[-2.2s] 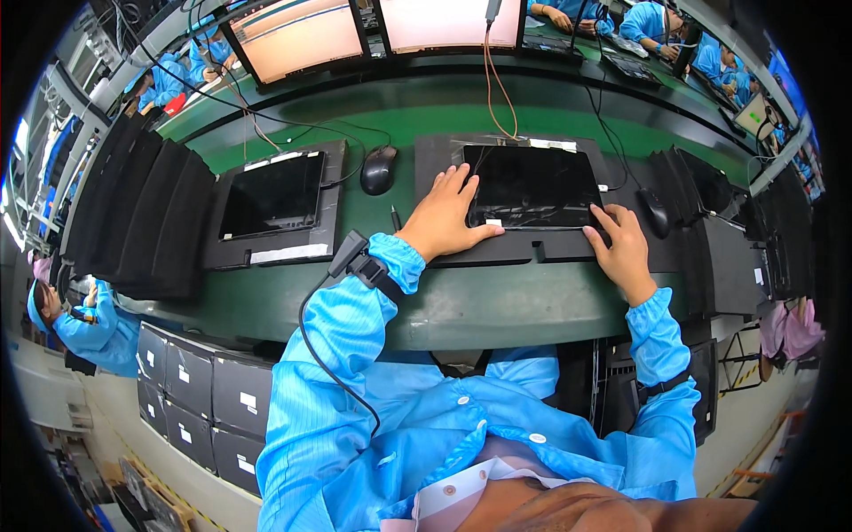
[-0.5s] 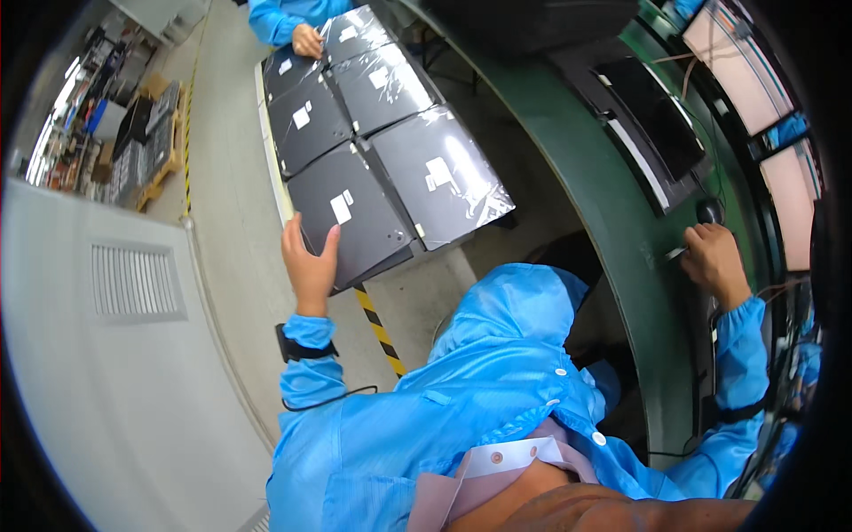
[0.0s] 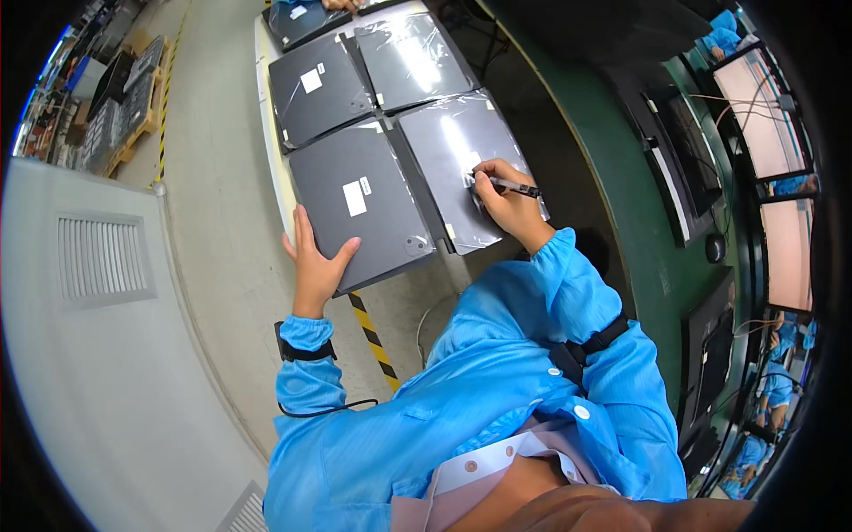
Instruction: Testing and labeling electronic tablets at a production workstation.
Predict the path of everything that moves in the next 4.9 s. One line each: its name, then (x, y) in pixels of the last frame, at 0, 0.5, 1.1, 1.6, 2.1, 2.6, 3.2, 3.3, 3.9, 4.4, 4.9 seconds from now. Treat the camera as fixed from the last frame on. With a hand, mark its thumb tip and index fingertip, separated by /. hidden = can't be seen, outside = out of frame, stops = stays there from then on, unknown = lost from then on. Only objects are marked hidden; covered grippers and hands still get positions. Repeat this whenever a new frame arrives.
black pen: (513, 186) (471, 190) (438, 170) (401, 175) (543, 184) (513, 122) (602, 245) (651, 282) (681, 293) stops
foam tray with two gray tablets: (413, 186) (413, 186) (413, 186) (413, 186) (412, 188) (376, 123) (362, 66) (382, 70) stops
black foam tray: hidden hidden hidden hidden hidden hidden hidden hidden outside (645, 516) (670, 492)
left hand: (353, 240)/(301, 206) (360, 242)/(299, 206) (364, 243)/(301, 206) (365, 241)/(302, 203) (351, 232)/(297, 205) (297, 172)/(251, 146) (287, 113)/(283, 103) (402, 133)/(403, 121) (670, 529)/outside (635, 518)/(628, 524) (612, 426)/(601, 429)
right hand: (477, 175)/(475, 173) (432, 182)/(430, 177) (398, 158)/(396, 155) (372, 176)/(374, 172) (520, 174)/(533, 160) (492, 112)/(499, 101) (609, 240)/(620, 231) (652, 289)/(666, 276) outside (584, 447)/(598, 465) (590, 439)/(606, 439)

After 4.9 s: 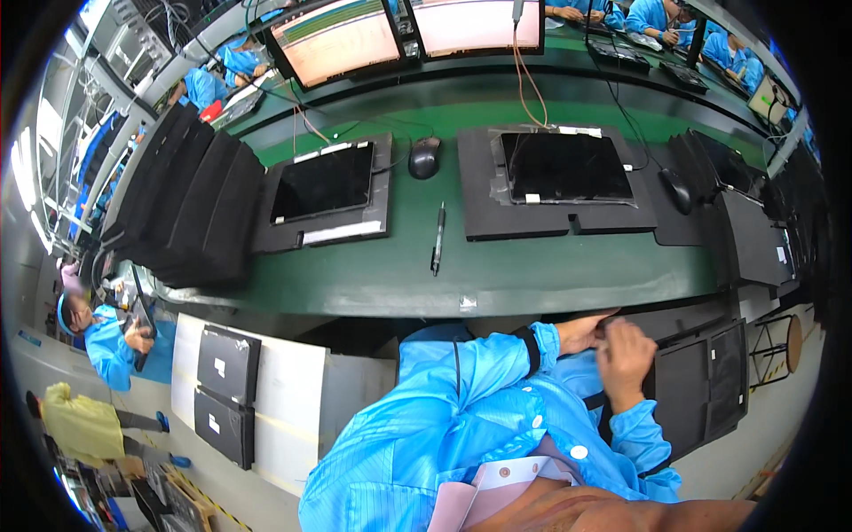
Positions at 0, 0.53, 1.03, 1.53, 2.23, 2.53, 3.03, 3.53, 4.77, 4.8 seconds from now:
black foam tray: (659, 323) (336, 412) (284, 410) stops
gray tablet in film: (324, 182) (324, 182) (324, 182) (326, 181) (285, 390) (295, 379) (298, 369) stops
gray tablet in film: (726, 162) (726, 162) (726, 162) (726, 162) (726, 162) (726, 162) (726, 162) (715, 142) (356, 353) (359, 353)
thin black cable: (383, 169) (384, 166) (384, 164) (384, 161) hidden hidden hidden hidden (372, 190) (369, 217)
left hand: (613, 306)/(619, 313) (322, 474)/(329, 461) (317, 375)/(299, 361) (350, 221)/(334, 183) (265, 403)/(267, 395) (285, 398)/(285, 388) (245, 390)/(241, 393) (403, 295)/(406, 285) (346, 380)/(343, 358) (348, 382)/(346, 360)
right hand: (607, 344)/(614, 327) (423, 382)/(391, 382) (345, 290)/(340, 279) (384, 170)/(387, 161) (426, 139)/(433, 126) (431, 140)/(439, 121) (661, 175)/(674, 160) (720, 166)/(724, 154) (399, 191)/(389, 184) (392, 216)/(378, 209)

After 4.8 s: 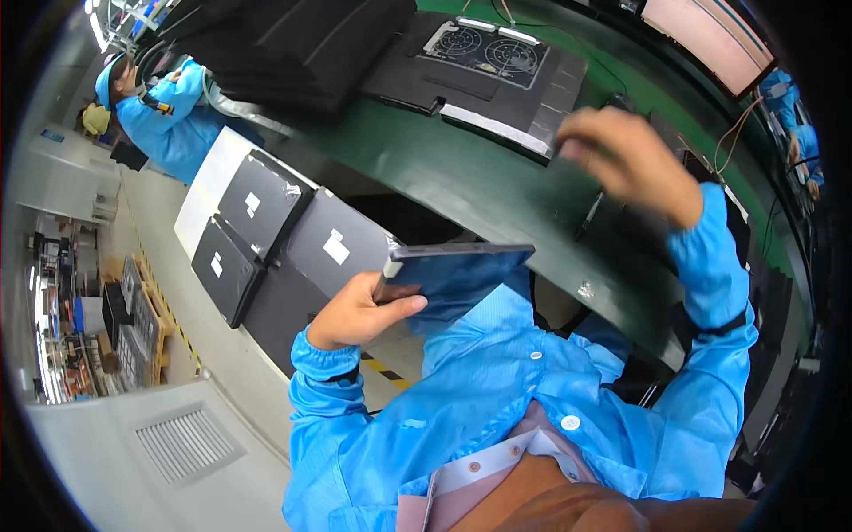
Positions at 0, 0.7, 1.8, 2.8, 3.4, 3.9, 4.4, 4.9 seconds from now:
gray tablet in film: (455, 282) (487, 289) (504, 84) (503, 65) stops
thin black cable: (559, 144) (538, 265) (602, 104) (592, 99) stops
left hand: (421, 304)/(424, 273) (450, 306)/(453, 280) (438, 48)/(407, 26) (455, 96)/(434, 55) (544, 193)/(548, 183) (658, 287)/(680, 242) unknown
right hand: (576, 156)/(565, 139) (558, 261)/(541, 256) (569, 103)/(551, 101) (524, 123)/(534, 102) (714, 274)/(721, 264) (744, 266)/(750, 255) (745, 261)/(746, 250) (741, 275)/(745, 261)

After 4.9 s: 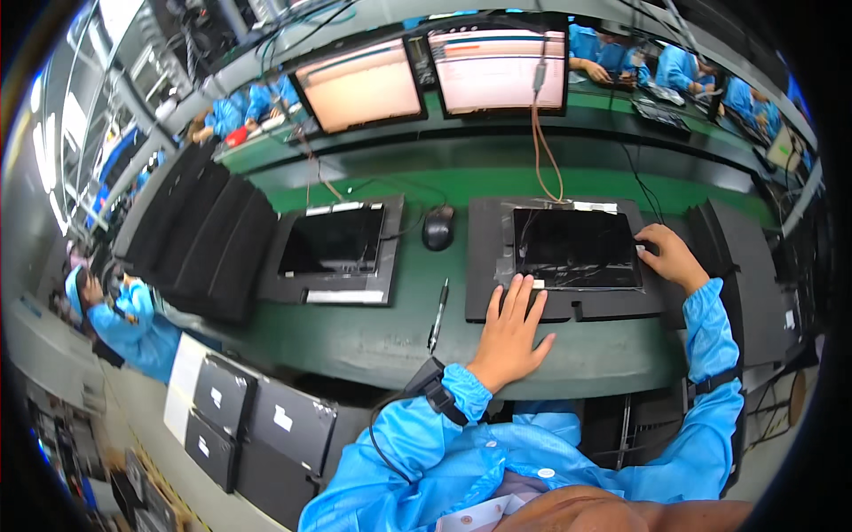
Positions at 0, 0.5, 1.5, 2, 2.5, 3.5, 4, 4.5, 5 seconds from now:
gray tablet in film: (576, 249) (576, 249) (576, 249) (576, 249) (576, 249) (585, 248) (268, 441) (281, 490) (281, 490)
black foam tray: (745, 273) (745, 273) (704, 215) (164, 233) (163, 183) hidden hidden hidden hidden
black cable with white plug: (643, 247) (644, 247) (635, 254) hidden hidden (663, 227) (647, 237) (630, 246) (630, 246)
black computer mouse: (686, 270) (686, 270) (686, 270) (686, 270) (686, 270) (664, 265) (653, 262) (668, 260) (682, 265)
left hand: (549, 336)/(541, 291) (545, 337)/(548, 307) (567, 405)/(572, 340) (149, 282)/(153, 268) (129, 220)/(116, 225) (593, 274)/(588, 256) (253, 463)/(250, 450) (246, 482)/(228, 487) (511, 381)/(516, 367)
right hand: (641, 253)/(638, 238) (637, 254)/(634, 241) (699, 380)/(719, 363) (460, 394)/(451, 381) (476, 396)/(470, 383) (662, 228)/(663, 222) (645, 254)/(645, 234) (667, 263)/(676, 242) (674, 270)/(684, 252)

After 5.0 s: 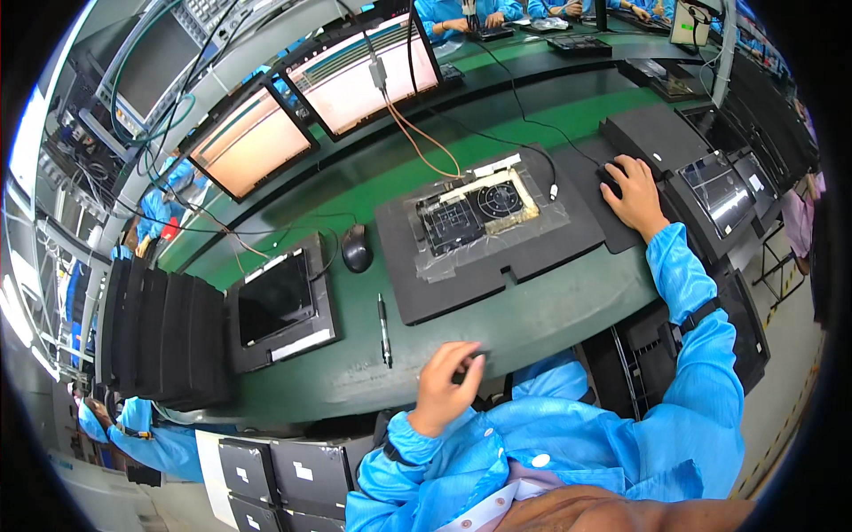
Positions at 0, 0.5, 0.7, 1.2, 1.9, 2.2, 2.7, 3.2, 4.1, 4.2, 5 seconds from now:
gray tablet in film: (719, 193) (719, 193) (712, 193) (689, 190) (359, 325) (371, 320) (383, 321) (482, 238) (489, 212) stops
black foam tray: (692, 219) (692, 219) (692, 219) (692, 219) (692, 219) (692, 219) (692, 219) (692, 219) (692, 219) (692, 219) (713, 358)
black cable with white plug: (552, 189) (552, 189) (552, 189) (552, 189) (544, 196) (442, 306) (457, 305) (563, 201) (557, 183) stops
left hand: (478, 362)/(475, 347) (494, 350)/(495, 338) (497, 353)/(499, 341) (511, 344)/(515, 330) (378, 360)/(386, 350) (388, 360)/(399, 342) (412, 355)/(419, 334) (514, 360)/(507, 344) (464, 262)/(432, 232) stops
right hand: (607, 187)/(611, 165) (686, 223)/(703, 196) (684, 223)/(705, 198) (703, 225)/(696, 201) (545, 192)/(547, 192) (458, 296)/(443, 292) (466, 306)/(455, 295) (555, 216)/(547, 211) (594, 222)/(596, 185) (632, 225)/(643, 183) (664, 365)/(681, 349)

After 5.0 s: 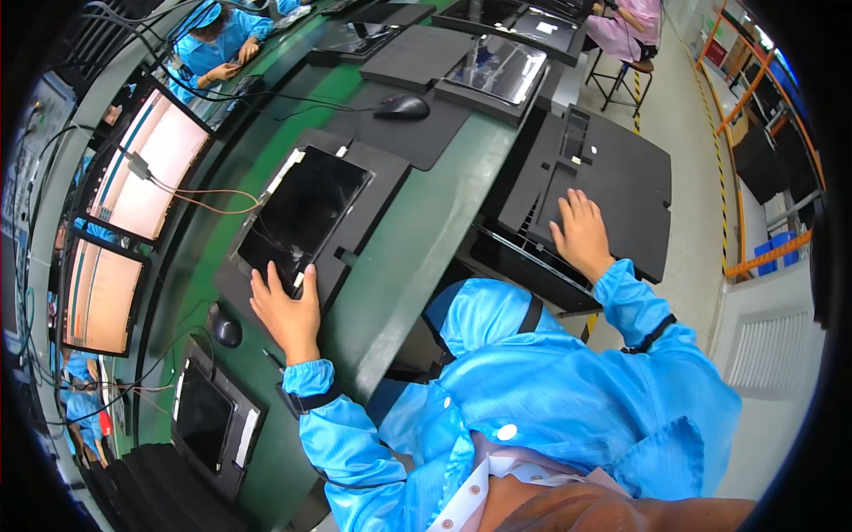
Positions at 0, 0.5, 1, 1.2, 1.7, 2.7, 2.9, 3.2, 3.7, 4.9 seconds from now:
black foam tray: (595, 186) (580, 161) stops
gray tablet in film: (357, 37) (357, 37) (333, 58) (344, 55) (337, 58) (422, 40) (419, 51) (437, 52) (421, 59) (421, 59)
black foam tray: (379, 29) (379, 29) (379, 29) (379, 29) (379, 29) (379, 29) (379, 29) (379, 29) (329, 86) (510, 23)
left hand: (308, 270)/(267, 265) (310, 276)/(269, 268) (326, 277)/(281, 266) (327, 283)/(280, 272) (324, 288)/(278, 275) (315, 292)/(274, 274) (314, 297)/(273, 278) (316, 302)/(275, 280) (321, 304)/(277, 279) (317, 272)/(275, 265)
right hand: (556, 225)/(561, 201) (484, 175)/(480, 150) (369, 34)/(373, 31) (352, 38)/(365, 41) (359, 55)/(379, 48) outside outside/(427, 3) (436, 6)/(434, 13) (363, 49)/(387, 30) (534, 18)/(550, 15)

